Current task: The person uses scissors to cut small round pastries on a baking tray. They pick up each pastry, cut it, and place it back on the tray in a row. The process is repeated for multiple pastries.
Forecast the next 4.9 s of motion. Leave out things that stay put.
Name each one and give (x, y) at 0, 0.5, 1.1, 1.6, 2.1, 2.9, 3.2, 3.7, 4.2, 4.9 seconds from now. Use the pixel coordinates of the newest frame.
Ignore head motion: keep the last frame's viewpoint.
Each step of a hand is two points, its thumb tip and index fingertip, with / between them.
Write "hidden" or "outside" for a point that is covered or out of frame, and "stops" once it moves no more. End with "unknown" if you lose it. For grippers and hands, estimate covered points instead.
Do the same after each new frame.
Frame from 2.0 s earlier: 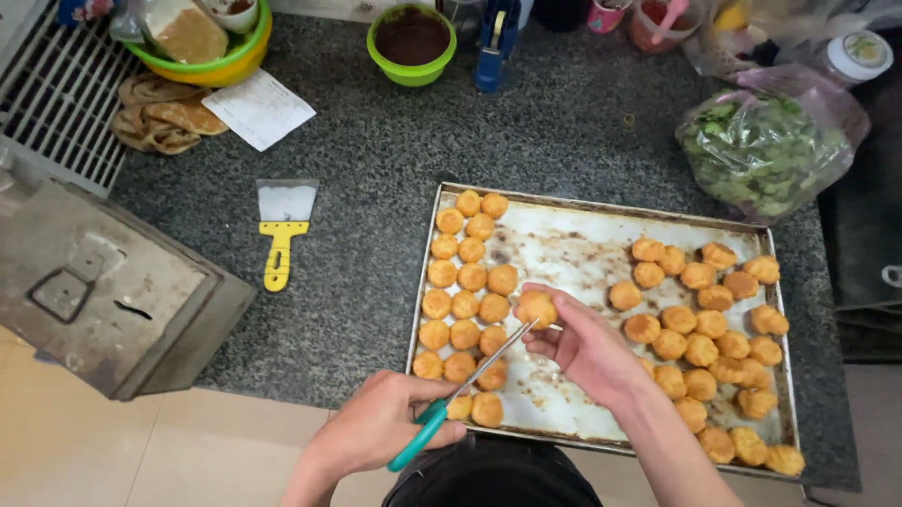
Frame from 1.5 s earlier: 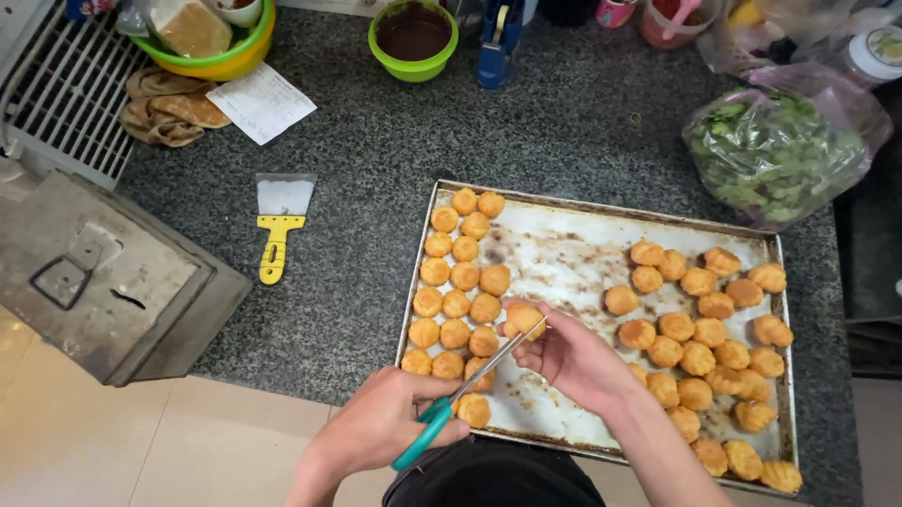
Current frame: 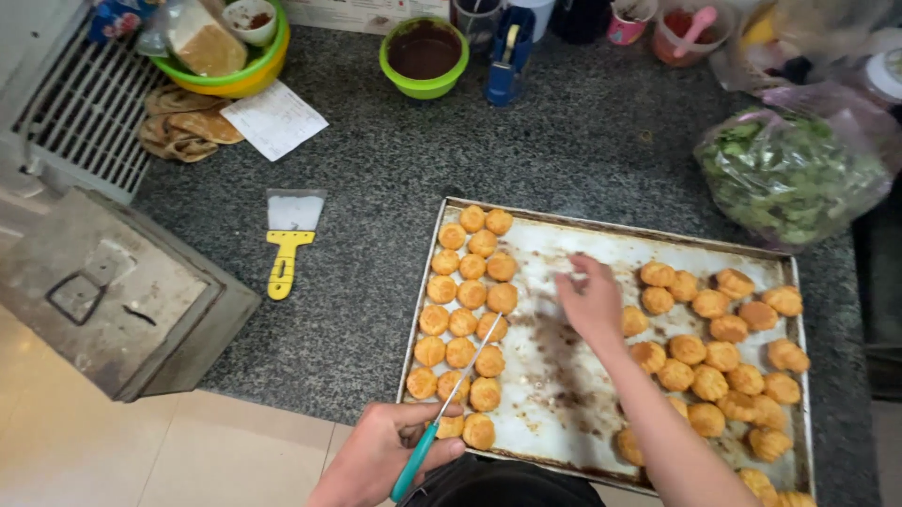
teal-handled scissors: (438, 420) (461, 424) (464, 425) (463, 423) (467, 419) (466, 429) (456, 418) (452, 406) (457, 416) (467, 425)
small round golden pastry: (633, 321) (633, 316) (556, 320) (556, 324) (539, 338) (534, 336) (543, 316) (522, 240) (517, 246) (517, 246)
small round golden pastry: (657, 275) (657, 275) (657, 275) (657, 275) (657, 275) (657, 275) (657, 275) (657, 275) (657, 274) (590, 300)
left hand: (463, 448)/(465, 416) (485, 451)/(490, 420) (484, 462)/(493, 418) (480, 457)/(483, 418) (485, 456)/(488, 421) (484, 460)/(492, 425) (481, 444)/(483, 417) (477, 430)/(482, 401) (481, 438)/(486, 410) (491, 453)/(495, 421)
right hand: (562, 277)/(572, 262) (625, 325)/(638, 300) (573, 321)/(546, 296) (573, 314)/(545, 294) (557, 325)/(520, 319) (545, 331)/(519, 315) (548, 312)/(534, 291) (518, 252)/(527, 231) (635, 264)/(660, 248) (593, 308)/(580, 283)

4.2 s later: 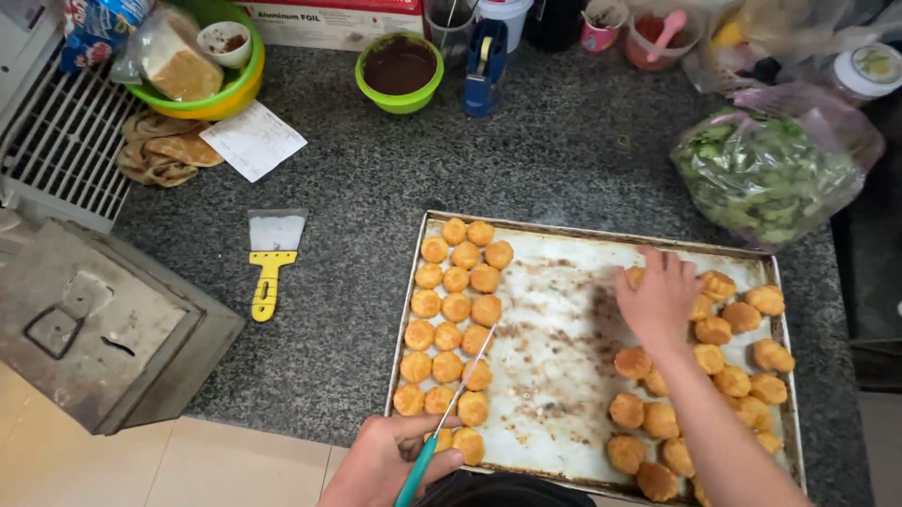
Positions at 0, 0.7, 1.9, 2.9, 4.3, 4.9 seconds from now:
teal-handled scissors: (435, 435) (443, 446) (444, 452) (451, 447) (440, 435) (450, 438)
small round golden pastry: (636, 277) (565, 312) (534, 336) (518, 358) (520, 242) (520, 242)
left hand: (460, 457)/(465, 427) (467, 474)/(472, 439) (463, 486)/(471, 438) (469, 482)/(471, 450) (467, 458)/(470, 429) (474, 463)/(477, 431)
right hand: (613, 269)/(637, 251) (568, 318)/(555, 293) (553, 323)/(522, 309) (531, 342)/(497, 337) (569, 260)/(577, 252) (628, 310)/(635, 285)

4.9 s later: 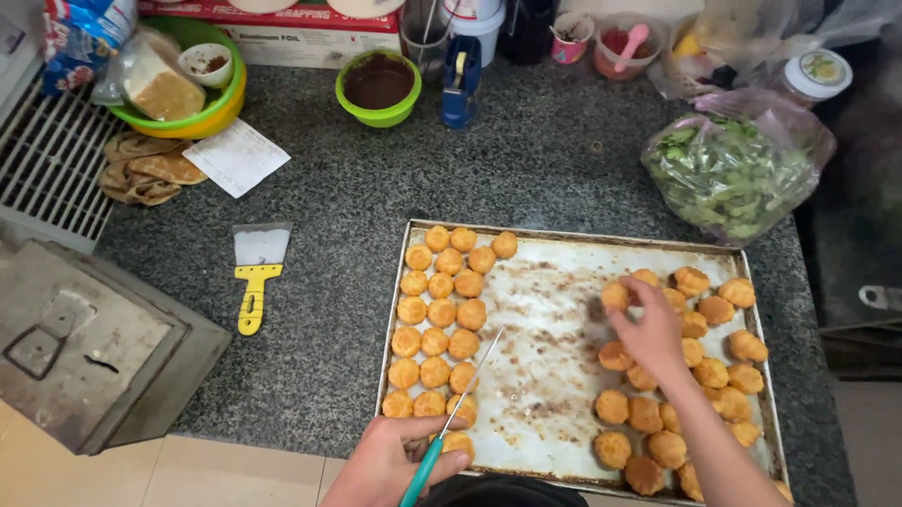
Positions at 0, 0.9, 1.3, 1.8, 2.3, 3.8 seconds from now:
small round golden pastry: (616, 296) (518, 337) (515, 346) (505, 354) (510, 350) (504, 273)
left hand: (465, 458)/(467, 428) (461, 477)/(467, 439) (455, 477)/(455, 436) (459, 473)/(459, 448) (467, 473)/(471, 439) (469, 457)/(471, 427)
right hand: (609, 305)/(615, 281) (538, 324)/(506, 317) (527, 334)/(498, 321) (517, 340)/(486, 336) (519, 341)/(492, 331) (634, 288)/(647, 265)

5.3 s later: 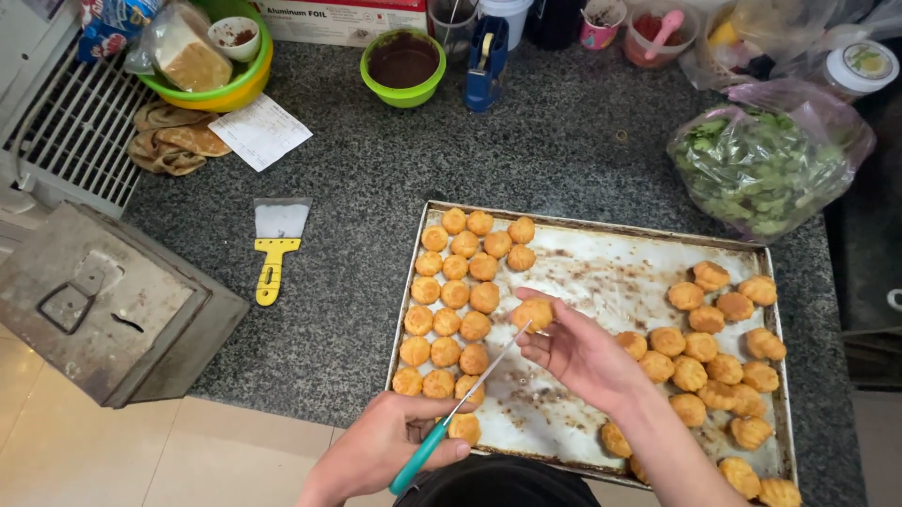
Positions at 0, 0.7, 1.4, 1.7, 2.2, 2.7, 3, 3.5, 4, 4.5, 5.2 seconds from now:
small round golden pastry: (533, 314) (529, 312) (532, 317) (515, 329) (516, 334) (532, 303) (526, 285) (512, 280) stops
small round golden pastry: (630, 345) (630, 345) (630, 345) (630, 345) (630, 345) (630, 345) (630, 345) (619, 332) (608, 318) (535, 306) (537, 311)
left hand: (469, 449)/(478, 409) (467, 449)/(474, 407) (464, 448)/(469, 411) (468, 440)/(469, 417) (467, 447)/(470, 425) (460, 434)/(467, 408) (465, 433)/(469, 405) (463, 433)/(468, 405) (472, 428)/(476, 399) (469, 446)/(478, 410) (463, 446)/(471, 408)
right hand: (550, 304)/(517, 292) (546, 310)/(516, 293) (551, 301)/(512, 292) (533, 314)/(498, 310) (529, 320)/(498, 316) (530, 311)/(527, 287) (515, 288)/(533, 276) (580, 305)/(592, 294) (603, 316)/(608, 296) (552, 298)/(521, 292) (554, 296)/(521, 282)

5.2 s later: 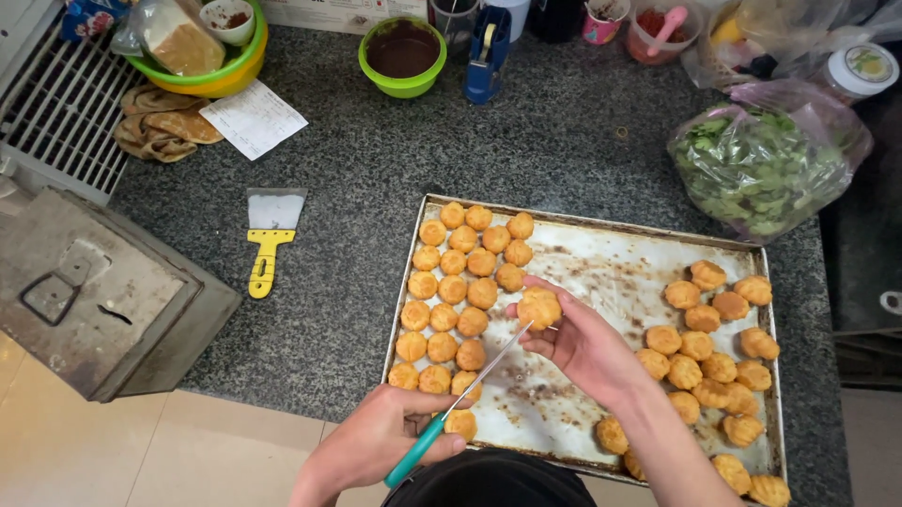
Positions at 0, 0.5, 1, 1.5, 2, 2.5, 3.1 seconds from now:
teal-handled scissors: (445, 414) (453, 407) (452, 416) (444, 420) (448, 408) (444, 412) (421, 412)
small round golden pastry: (538, 308) (525, 323) (522, 328) (529, 319) (518, 328) (510, 329) (540, 312)
left hand: (464, 444)/(470, 406) (470, 439)/(466, 423) (471, 451)/(474, 422) (464, 454)/(466, 418) (461, 439)/(441, 434) (459, 439)/(426, 439) (441, 440)/(406, 447)
right hand: (556, 294)/(522, 279) (537, 314)/(505, 304) (532, 318)/(502, 304) (538, 313)/(516, 292) (521, 329)/(509, 296) (522, 320)/(505, 324) (539, 324)/(540, 297)

